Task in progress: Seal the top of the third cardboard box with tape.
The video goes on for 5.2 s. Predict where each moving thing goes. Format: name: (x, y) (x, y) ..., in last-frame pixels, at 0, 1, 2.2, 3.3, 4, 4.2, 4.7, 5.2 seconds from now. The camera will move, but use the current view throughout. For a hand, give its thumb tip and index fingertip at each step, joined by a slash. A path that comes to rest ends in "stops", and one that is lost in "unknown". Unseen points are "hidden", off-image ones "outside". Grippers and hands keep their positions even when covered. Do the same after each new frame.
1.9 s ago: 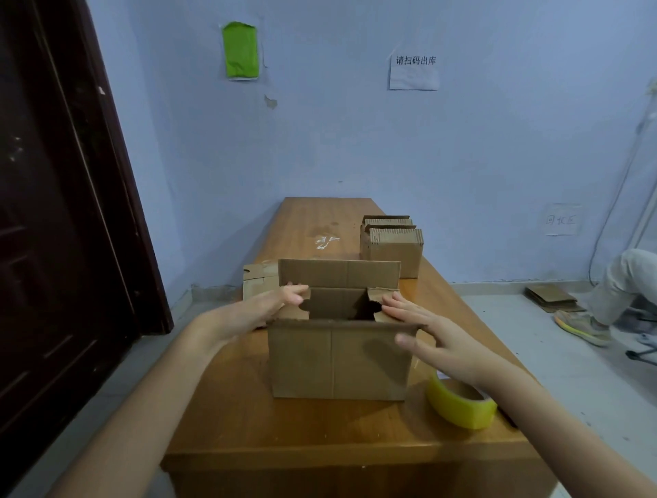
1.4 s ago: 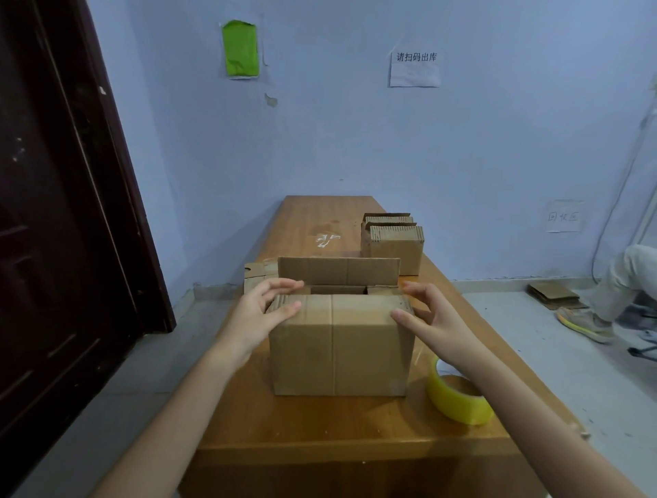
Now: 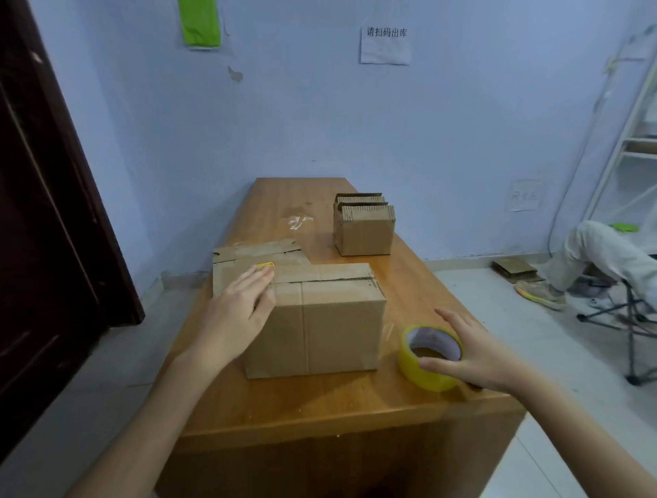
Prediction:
yellow tape roll: (431, 358) (285, 249) stops
left hand: (273, 286)/(275, 264) (256, 280)/(271, 264) (254, 250)/(257, 247) (232, 270)/(237, 283) (241, 279)/(243, 301) (244, 303)/(252, 307) (275, 287)/(253, 272) (272, 286)/(262, 277)
right hand: (419, 360)/(428, 304) (287, 246)/(282, 235) (290, 277)/(294, 241) (303, 247)/(315, 249) (300, 251)/(304, 250) (301, 252)/(306, 253) (302, 253)/(309, 256) (293, 265)/(306, 255)

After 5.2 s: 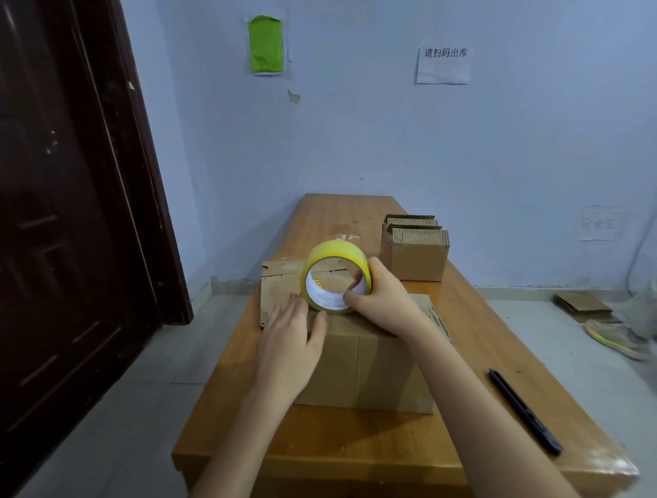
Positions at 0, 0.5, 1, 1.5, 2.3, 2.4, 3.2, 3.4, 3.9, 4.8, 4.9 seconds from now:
brown cardboard box: (362, 353) (366, 354) (366, 352) (366, 355) (370, 349) (371, 350) (326, 352) stops
yellow tape roll: (336, 277) (339, 279) (365, 280) (365, 281) (392, 281) (390, 281) (351, 282) (353, 283) (387, 285) stops
left hand: (322, 310)/(312, 299) (323, 310)/(310, 304) (325, 303)/(315, 269) (356, 325)/(326, 323) (377, 325)/(347, 314) (379, 323)/(348, 316) (336, 320)/(325, 291) (336, 322)/(322, 282) (345, 315)/(326, 274) (387, 330)/(352, 323) (386, 328)/(352, 313)
right hand: (345, 291)/(358, 281) (360, 287)/(359, 274) (377, 291)/(384, 292) (387, 277)/(383, 275) (404, 285)/(408, 294) (405, 282)/(409, 293) (361, 298)/(378, 304) (374, 285)/(384, 288) (394, 297)/(401, 303) (387, 296)/(396, 296) (390, 300)/(392, 301)

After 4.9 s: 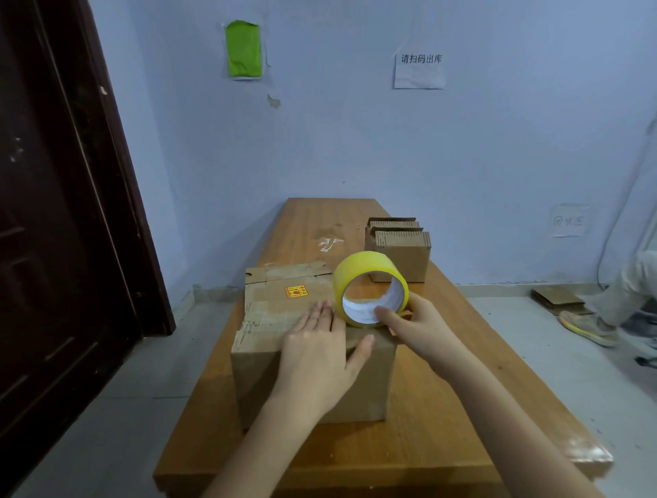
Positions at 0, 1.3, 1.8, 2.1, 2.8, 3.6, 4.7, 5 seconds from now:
brown cardboard box: (313, 361) (309, 361) (308, 359) (309, 359) (304, 358) (300, 349) stops
yellow tape roll: (371, 290) (402, 292) (400, 291) (418, 315) (412, 318) (407, 324) (451, 385) (450, 382)
left hand: (371, 332)/(336, 318) (392, 345)/(354, 328) (399, 345)/(372, 295) (400, 346)/(388, 294) (390, 360)/(372, 296) (379, 330)/(373, 281) (393, 345)/(379, 283) (391, 363)/(377, 287)
right hand: (373, 303)/(376, 304) (399, 304)/(393, 297) (406, 299)/(397, 293) (409, 328)/(404, 319) (415, 292)/(413, 292) (420, 296)/(423, 313) (415, 328)/(437, 350) (409, 314)/(412, 301)

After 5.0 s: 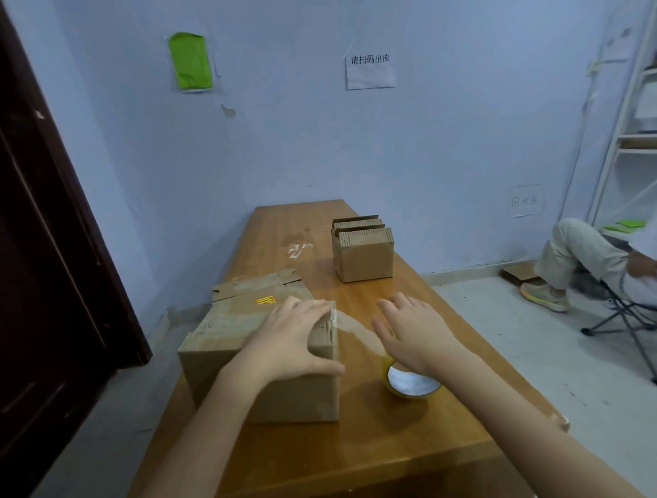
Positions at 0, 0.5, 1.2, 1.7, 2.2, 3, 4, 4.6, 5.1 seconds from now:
yellow tape roll: (413, 374) (398, 358) stops
black utility knife: (469, 388) (469, 388) (469, 388) (471, 389) (434, 322) (360, 340) (366, 394) (456, 344) (463, 372)
left hand: (353, 365)/(335, 290) (335, 369)/(330, 288) (335, 369)/(328, 289) (341, 371)/(329, 289) (345, 366)/(330, 287) (339, 371)/(332, 286) (338, 375)/(329, 290) (349, 371)/(328, 292) (353, 354)/(330, 291)
right hand: (370, 313)/(373, 299) (326, 337)/(333, 311) (324, 339)/(334, 317) (455, 363)/(468, 372) (425, 314)/(431, 319) (355, 330)/(346, 334) (359, 368)/(348, 354) (442, 332)/(440, 332) (458, 356)/(456, 364)

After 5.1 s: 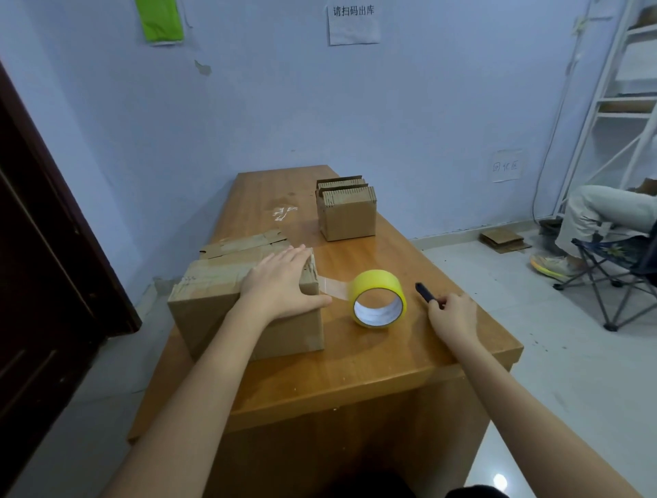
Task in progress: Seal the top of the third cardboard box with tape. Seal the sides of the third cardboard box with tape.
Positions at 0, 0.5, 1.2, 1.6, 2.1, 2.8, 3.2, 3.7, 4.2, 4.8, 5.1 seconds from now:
brown cardboard box: (248, 305) (246, 305) (247, 307) (248, 305) (247, 306) (268, 308) (275, 312) (271, 314) (284, 303) (305, 301) (304, 291)
yellow tape roll: (377, 299) (377, 299) (376, 308) (385, 326) (392, 319) (401, 310) (401, 310) (401, 310) (401, 310) (401, 310) (398, 314)
black utility knife: (434, 304) (432, 301) (426, 300) stops
left hand: (336, 293)/(314, 239) (332, 287)/(315, 236) (332, 289)/(324, 241) (334, 288)/(324, 240) (333, 290)/(325, 241) (347, 299)/(322, 233) (302, 291)/(289, 249) (220, 303)/(230, 278) (300, 316)/(253, 289) (318, 309)/(315, 282) (317, 302)/(308, 252)
right hand: (432, 298)/(431, 305) (434, 294)/(442, 310) (321, 281)/(331, 289) (341, 289)/(344, 299) (374, 275)/(377, 280) (342, 258)/(346, 240) (310, 268)/(304, 250) (316, 266)/(312, 260) (296, 278)/(295, 281) (331, 278)/(315, 268) (375, 300)/(387, 267)

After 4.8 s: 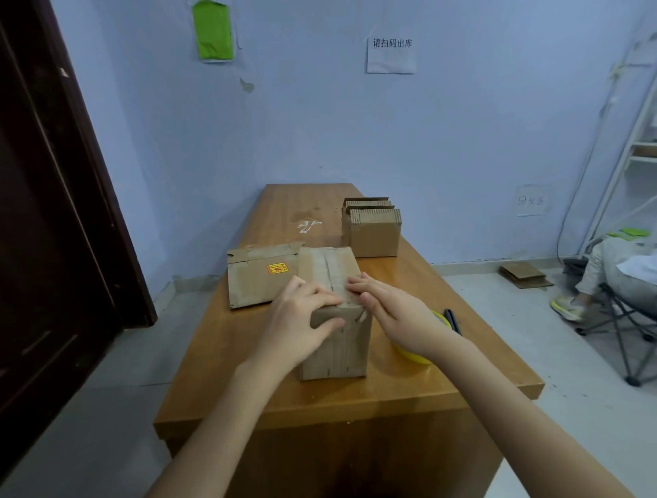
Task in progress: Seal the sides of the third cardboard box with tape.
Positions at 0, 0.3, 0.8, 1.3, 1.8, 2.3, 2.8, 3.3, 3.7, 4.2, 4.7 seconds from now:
brown cardboard box: (333, 312) (333, 302) stops
yellow tape roll: (422, 338) (420, 335) (422, 325) (452, 291) (432, 257) (394, 239) (405, 252) (409, 270) (419, 294) (421, 308) (424, 316)
left hand: (344, 321)/(343, 295) (343, 314)/(339, 266) (353, 302)/(349, 251) (413, 298)/(427, 246) (375, 248)/(375, 249) (346, 215)/(342, 233) (312, 236)/(311, 253) (257, 246)/(259, 266) (284, 270)/(282, 286) (286, 283)/(285, 298) (292, 294)/(296, 306)
right hand: (360, 293)/(344, 282) (398, 319)/(411, 289) (407, 336)/(424, 293) (471, 311)/(430, 258) (456, 268)/(417, 236) (411, 228)/(411, 238) (431, 215)/(427, 244) (400, 229)/(431, 248) (367, 266)/(418, 269) (362, 286)/(415, 281) (360, 286)/(408, 295)

